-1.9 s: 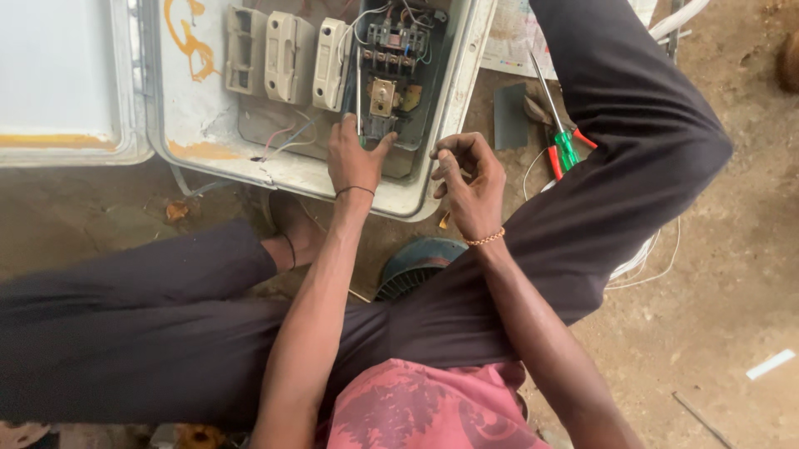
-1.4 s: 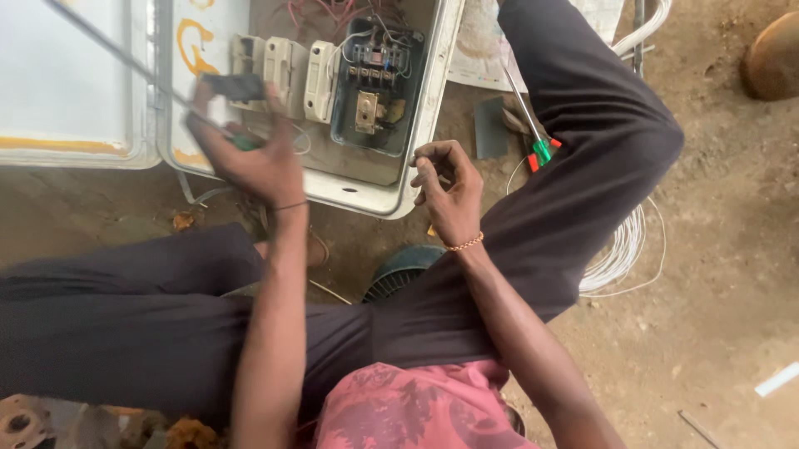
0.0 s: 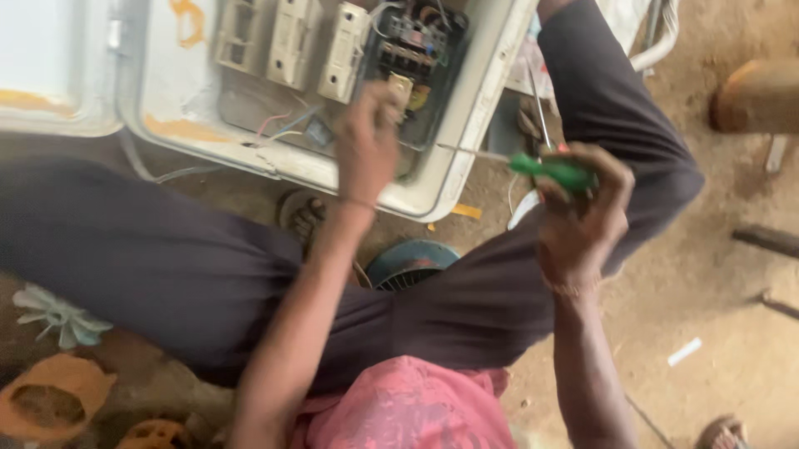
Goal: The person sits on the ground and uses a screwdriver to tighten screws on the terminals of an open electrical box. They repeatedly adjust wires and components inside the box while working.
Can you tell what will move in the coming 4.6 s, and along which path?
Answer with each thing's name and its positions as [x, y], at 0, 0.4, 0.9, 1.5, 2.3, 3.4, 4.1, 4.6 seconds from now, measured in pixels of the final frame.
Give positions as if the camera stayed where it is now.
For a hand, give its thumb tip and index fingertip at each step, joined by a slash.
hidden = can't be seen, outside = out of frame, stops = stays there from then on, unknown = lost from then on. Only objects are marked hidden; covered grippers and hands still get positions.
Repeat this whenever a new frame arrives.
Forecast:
long green-handled screwdriver: [514, 162] [467, 98] [477, 85] [522, 79] [564, 130] [528, 178] [511, 152] [424, 105]
left hand: [394, 108]/[400, 103] [348, 108]/[353, 96] [347, 103]/[353, 94] [356, 96]/[358, 87] [431, 115]/[430, 102] [412, 133]/[413, 129] [348, 109]/[354, 98] [407, 119]/[402, 103]
right hand: [543, 174]/[577, 160] [473, 96]/[491, 81] [484, 85]/[504, 72] [539, 86]/[571, 69] [627, 145]/[658, 135] [561, 196]/[574, 187] [525, 174]/[549, 157] [433, 115]/[437, 95]

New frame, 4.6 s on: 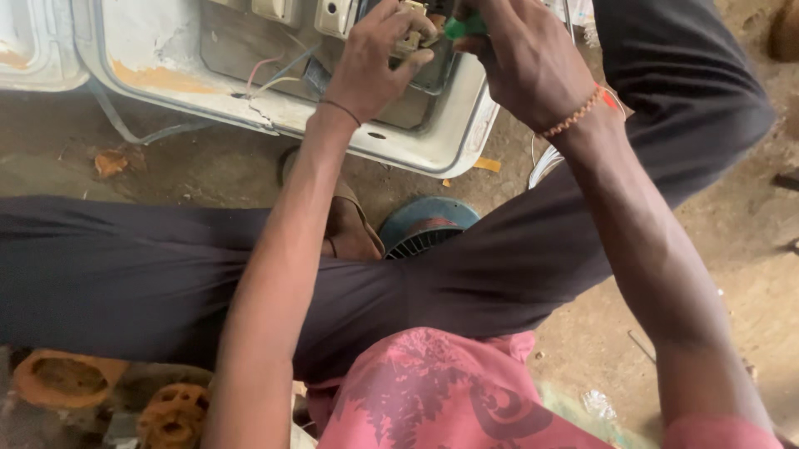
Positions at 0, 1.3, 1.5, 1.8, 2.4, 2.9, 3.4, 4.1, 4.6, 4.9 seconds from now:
long green-handled screwdriver: [456, 29] [459, 33] [437, 41] [446, 40] [452, 47] [429, 65] [445, 51] [418, 33] [421, 40] [433, 41]
left hand: [431, 51]/[425, 31] [427, 42]/[441, 29] [430, 46]/[433, 38] [431, 52]/[439, 36] [433, 54]/[438, 39] [421, 55]/[415, 46] [422, 47]/[429, 34] outside outside outside
right hand: [467, 42]/[474, 14] [450, 54]/[493, 25] [467, 50]/[478, 30] [437, 61]/[472, 25] [442, 59]/[490, 37] [454, 63]/[476, 50] [463, 57]/[465, 44] [455, 44]/[458, 36] [433, 44]/[447, 43] [445, 45]/[445, 16]

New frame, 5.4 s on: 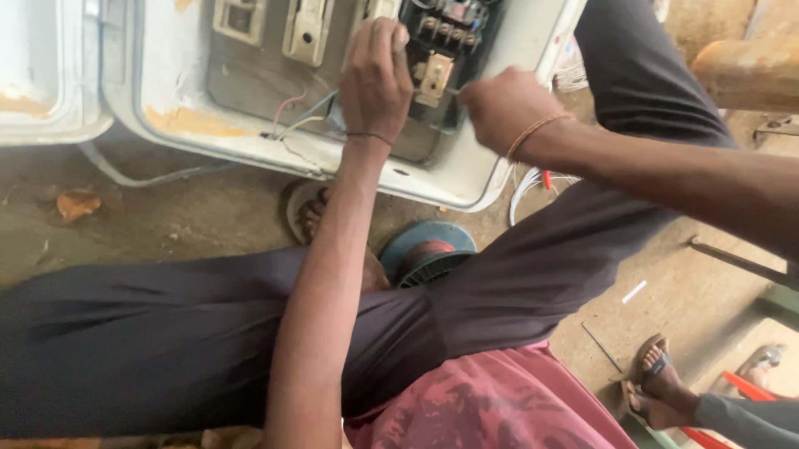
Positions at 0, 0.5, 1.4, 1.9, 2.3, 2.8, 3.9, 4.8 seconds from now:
long green-handled screwdriver: [462, 94] [465, 89] [526, 97] [624, 61] outside outside outside outside
left hand: [397, 27]/[395, 30] [397, 30]/[395, 32] [416, 29]/[414, 27] [463, 41]/[431, 21] [470, 38]/[425, 20] [465, 39]/[418, 9] [469, 42]/outside [469, 53]/[420, 1]
right hand: [479, 105]/[472, 103] [500, 103]/[497, 84] [520, 107]/[518, 94] [627, 76]/[618, 62] outside outside outside outside

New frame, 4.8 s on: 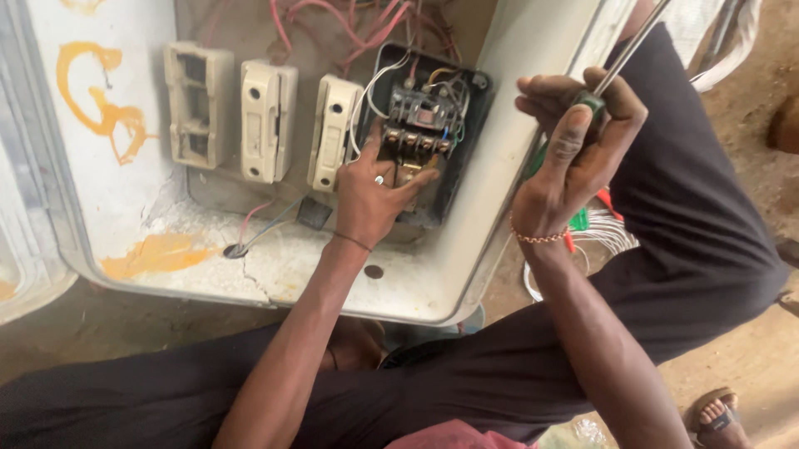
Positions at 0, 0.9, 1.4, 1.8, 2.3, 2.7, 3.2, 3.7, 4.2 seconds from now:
long green-handled screwdriver: [592, 100] [596, 92] [624, 97] [625, 101] [627, 92] [629, 166] [688, 177] [676, 160] [664, 165]
small metal screw: [378, 180] [381, 181] [375, 186] [375, 204] [459, 238] hidden hidden hidden hidden
left hand: [433, 175]/[379, 114] [433, 173]/[384, 107] [417, 179]/[383, 123] [381, 206]/[394, 195] [466, 241]/[464, 225] [446, 236]/[440, 235] [440, 204]/[456, 192] [447, 252]/[447, 236] [444, 247]/[448, 236]
right hand: [584, 118]/[590, 85] [588, 108]/[588, 79] [624, 119]/[615, 83] [633, 122]/[621, 84] [636, 108]/[620, 72] [641, 184]/[616, 148] [667, 191]/[698, 149] [660, 177]/[679, 137] [659, 183]/[669, 156]

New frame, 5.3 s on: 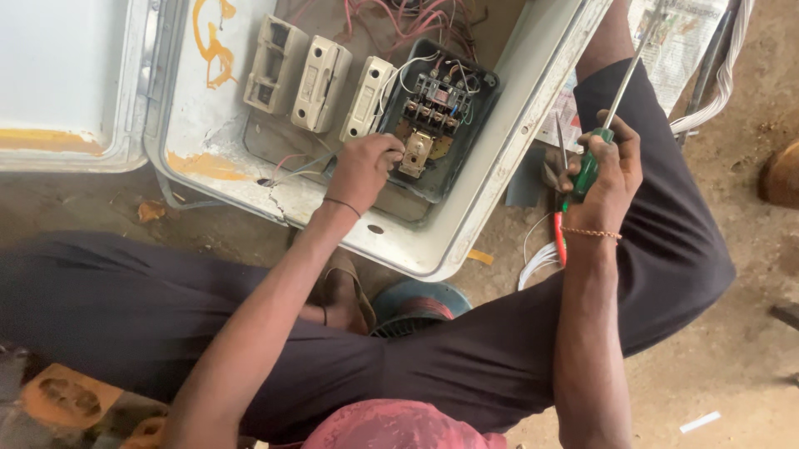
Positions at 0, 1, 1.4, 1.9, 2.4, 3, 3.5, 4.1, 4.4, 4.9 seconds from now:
long green-handled screwdriver: [605, 130] [615, 114] [592, 91] [565, 87] [581, 98] [574, 93] [517, 147] [443, 88] [432, 83] [432, 88]
left hand: [392, 154]/[400, 145] [451, 157]/[399, 71] [438, 139]/[419, 56] [442, 121]/[416, 56] [409, 88]/[436, 64] [404, 83]/[429, 62] [393, 75]/[421, 60] [398, 82]/[422, 63] [395, 80]/[422, 61] [403, 83]/[425, 65]
right hand: [596, 140]/[604, 115] [598, 136]/[627, 96] [583, 114]/[605, 77] [556, 104]/[575, 78] [571, 118]/[588, 91] [563, 116]/[583, 87] [533, 170]/[542, 144] [453, 115]/[445, 92] [453, 119]/[432, 89] [471, 114]/[437, 99]

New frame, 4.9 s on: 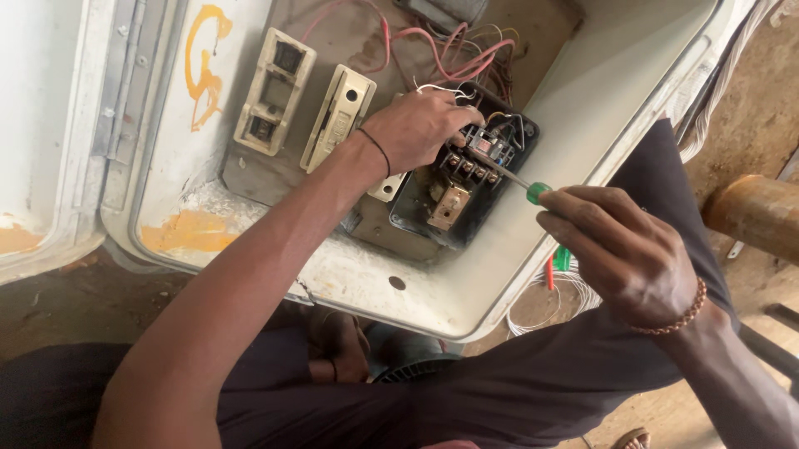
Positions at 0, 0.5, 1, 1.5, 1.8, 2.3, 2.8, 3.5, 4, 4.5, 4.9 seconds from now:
long green-handled screwdriver: [534, 191] [534, 188] [511, 192] [511, 181] [545, 196] [555, 193] [492, 192] [486, 194] [506, 187] [519, 186] [525, 202]
left hand: [445, 136]/[477, 122] [447, 134]/[477, 120] [451, 137]/[475, 122] [446, 135]/[474, 120] [448, 137]/[474, 122] [447, 138]/[474, 122] [443, 135]/[474, 122] [447, 134]/[474, 124] [451, 132]/[476, 123] [504, 220]/[525, 182] [479, 207]/[541, 186]
right hand: [582, 230]/[547, 210] [578, 220]/[546, 209] [525, 226]/[517, 196] [518, 214]/[552, 201] [522, 217]/[523, 191] [500, 276]/[510, 190] [568, 232]/[512, 207] [548, 247]/[484, 218] [506, 231]/[566, 228] [500, 220]/[573, 222] [583, 252]/[551, 225]

